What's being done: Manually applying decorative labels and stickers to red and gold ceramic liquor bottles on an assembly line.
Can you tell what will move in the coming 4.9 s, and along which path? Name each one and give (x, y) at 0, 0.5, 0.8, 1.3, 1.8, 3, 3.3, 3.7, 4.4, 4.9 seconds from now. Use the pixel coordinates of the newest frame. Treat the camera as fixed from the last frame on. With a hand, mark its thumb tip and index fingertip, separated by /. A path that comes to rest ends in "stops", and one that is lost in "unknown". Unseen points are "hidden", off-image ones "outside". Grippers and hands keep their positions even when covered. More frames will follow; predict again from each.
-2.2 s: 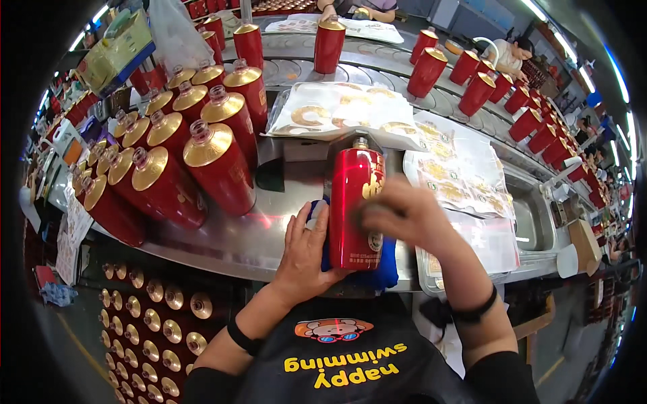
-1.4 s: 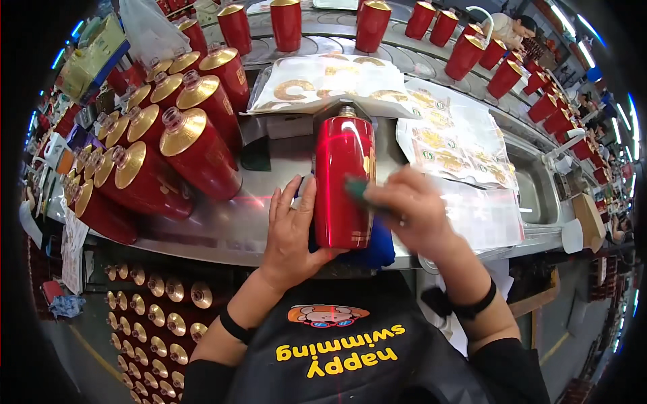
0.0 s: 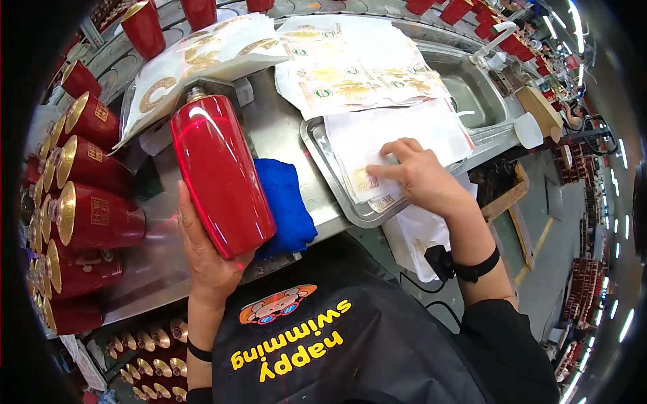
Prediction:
square gold character decal: (364, 180) (425, 141) (426, 142) (448, 125) (457, 117) (205, 160) (196, 151) (184, 142) (190, 142) (191, 139)
right hand: (404, 177)/(379, 172) (448, 157)/(433, 147) (449, 148)/(437, 141) (453, 145)/(439, 136) (451, 122)/(459, 124) (283, 158)/(286, 147) (238, 153)/(244, 145) (238, 136)/(237, 120) (240, 166)/(220, 129) (241, 174)/(214, 136)

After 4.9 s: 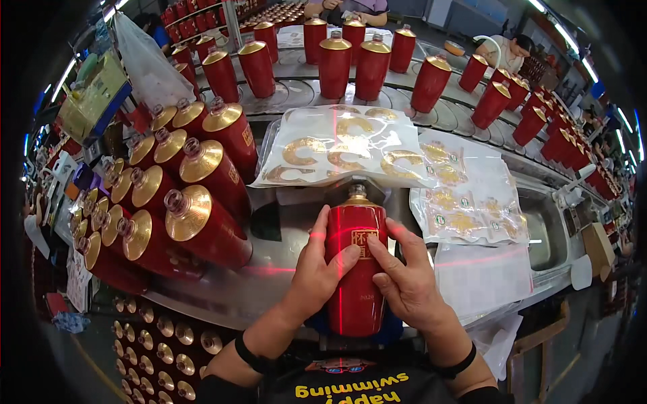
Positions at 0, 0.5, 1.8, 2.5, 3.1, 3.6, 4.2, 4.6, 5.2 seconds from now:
green squeegee card: hidden hidden hidden hidden (365, 226) (361, 284) (430, 270) (374, 243) (357, 255)
left hand: (356, 248)/(329, 210) (350, 245)/(329, 210) (357, 252)/(329, 210) (358, 252)/(329, 210) (356, 251)/(331, 209) (319, 271)/(319, 225) (375, 306)/(386, 248) (356, 328)/(334, 271) (354, 327)/(327, 272)
right hand: (374, 275)/(371, 240) (370, 276)/(367, 240) (404, 253)/(379, 220) (402, 258)/(377, 230) (370, 226)/(370, 207) (366, 269)/(360, 256) (425, 274)/(427, 263) (378, 249)/(379, 238) (371, 266)/(371, 257)

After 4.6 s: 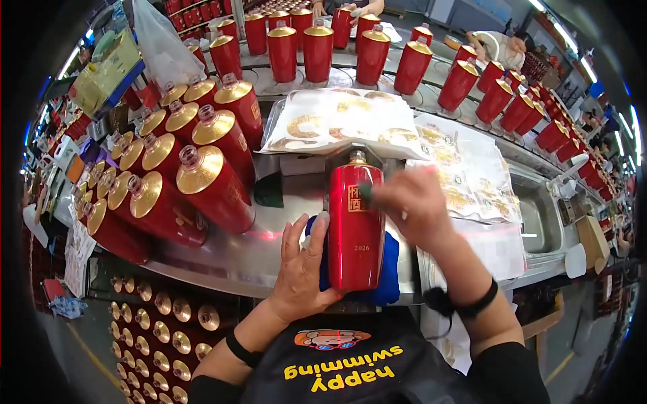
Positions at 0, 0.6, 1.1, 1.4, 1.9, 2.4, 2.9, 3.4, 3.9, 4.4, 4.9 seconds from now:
red bottle with gold shoulder: (356, 224) (355, 225) (356, 223) (356, 225) (362, 222) (246, 257) (122, 247) (131, 233) stops
green squeegee card: (368, 193) (352, 204) (350, 240) (385, 194) (439, 228) (445, 218) (431, 121) hidden hidden hidden hidden
square gold character decal: (359, 198) (364, 194) (367, 197) (364, 199) (372, 195) (248, 283) (136, 243) (139, 248) hidden hidden hidden
red bottle with gold shoulder: hidden hidden hidden hidden hidden hidden hidden hidden (430, 72) (406, 86) (302, 156)
left hand: (351, 288)/(332, 224) (350, 287)/(324, 226) (352, 287)/(322, 226) (350, 288)/(326, 215) (370, 149)/(375, 164) (181, 213)/(200, 192) (102, 217)/(97, 214) (100, 223)/(97, 222) (90, 239)/(75, 220) (210, 222)/(182, 188) (319, 222)/(258, 137)
right hand: (372, 200)/(372, 187) (366, 217)/(365, 205) (363, 247)/(366, 233) (385, 204)/(392, 193) (440, 221)/(443, 221) (458, 207)/(457, 206) (433, 98)/(416, 79) (408, 37)/(404, 24) (443, 49)/(443, 45) unknown

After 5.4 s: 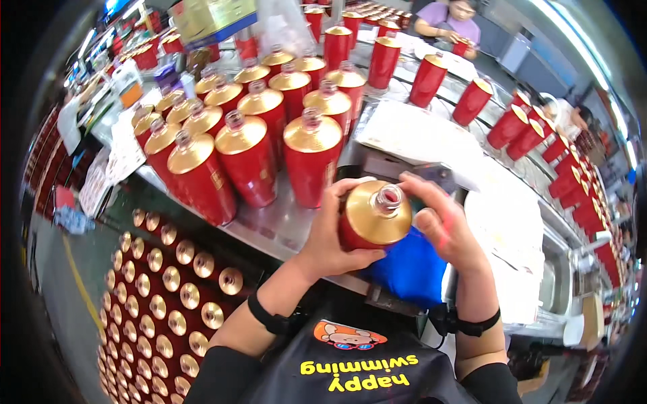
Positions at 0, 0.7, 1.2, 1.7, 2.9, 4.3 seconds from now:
red bottle with gold shoulder: (372, 218) (393, 218) (401, 213) (397, 213) (387, 225) (382, 223)
left hand: (383, 253)/(359, 179) (401, 251)/(369, 179) (398, 151)/(416, 167) (385, 147)/(407, 170) (391, 266)/(364, 191) (374, 290)/(358, 196)
right hand: (409, 215)/(407, 173) (400, 251)/(421, 184) (433, 196)/(428, 171) (429, 193)/(421, 170) (445, 228)/(442, 184) (476, 186)/(477, 192)

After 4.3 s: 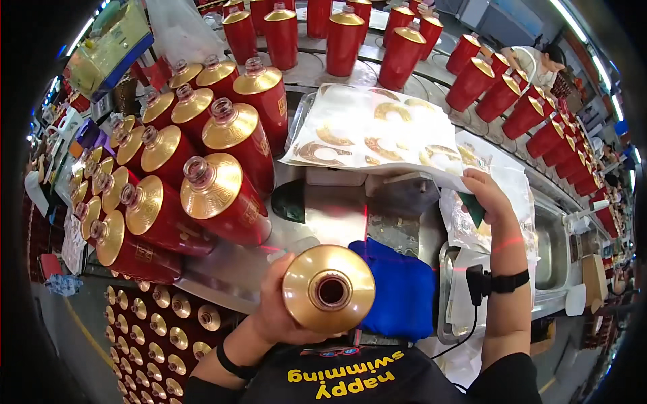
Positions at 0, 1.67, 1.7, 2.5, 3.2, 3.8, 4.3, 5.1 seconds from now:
green squeegee card: (472, 207) (463, 190) (464, 191) hidden hidden (492, 118) (497, 141) hidden
white sheet with gold ring decals: (376, 129) (399, 137) (401, 138) (389, 133) (403, 129) (417, 73) (460, 87) (448, 142)
gold C-shaped ring decal: hidden hidden hidden hidden (438, 149) (459, 70) (479, 110) (451, 139)
left hand: (337, 347)/(290, 257) (321, 178)/(340, 148) (321, 173)/(340, 144) (306, 163)/(322, 136) (312, 145)/(335, 113) outside (365, 2)/(365, 6) (203, 200)/(213, 170)
right hand: (458, 178)/(459, 184) (473, 146)/(453, 153) (472, 147)/(453, 154) (438, 133)/(443, 132) (439, 95)/(439, 89) (479, 66)/(473, 49) (480, 97)/(469, 98) (457, 145)/(460, 147)

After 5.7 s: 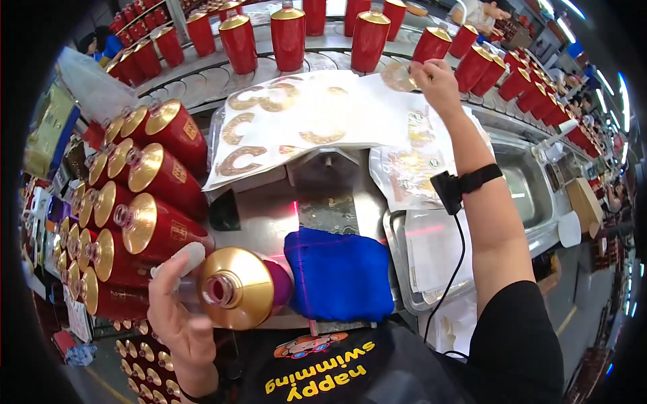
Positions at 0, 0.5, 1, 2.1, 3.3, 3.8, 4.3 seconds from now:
red bottle with gold shoulder: (244, 288) (246, 286) (252, 273) (251, 280) (252, 274) (252, 272) (251, 267)
gold C-shaped ring decal: (400, 77) (440, 125) (225, 278) (248, 253) stops
left hand: (203, 321)/(177, 252) (267, 335)/(210, 239) (278, 317)/(220, 238) (223, 298)/(222, 232) (228, 294)/(225, 227) (228, 291)/(225, 227) (221, 278)/(229, 227)
right hand: (415, 75)/(419, 76) (450, 121)/(455, 123) (252, 271)/(255, 269) (266, 277)/(279, 268) (269, 275)/(275, 257) (270, 268)/(272, 249) (261, 275)/(264, 237)

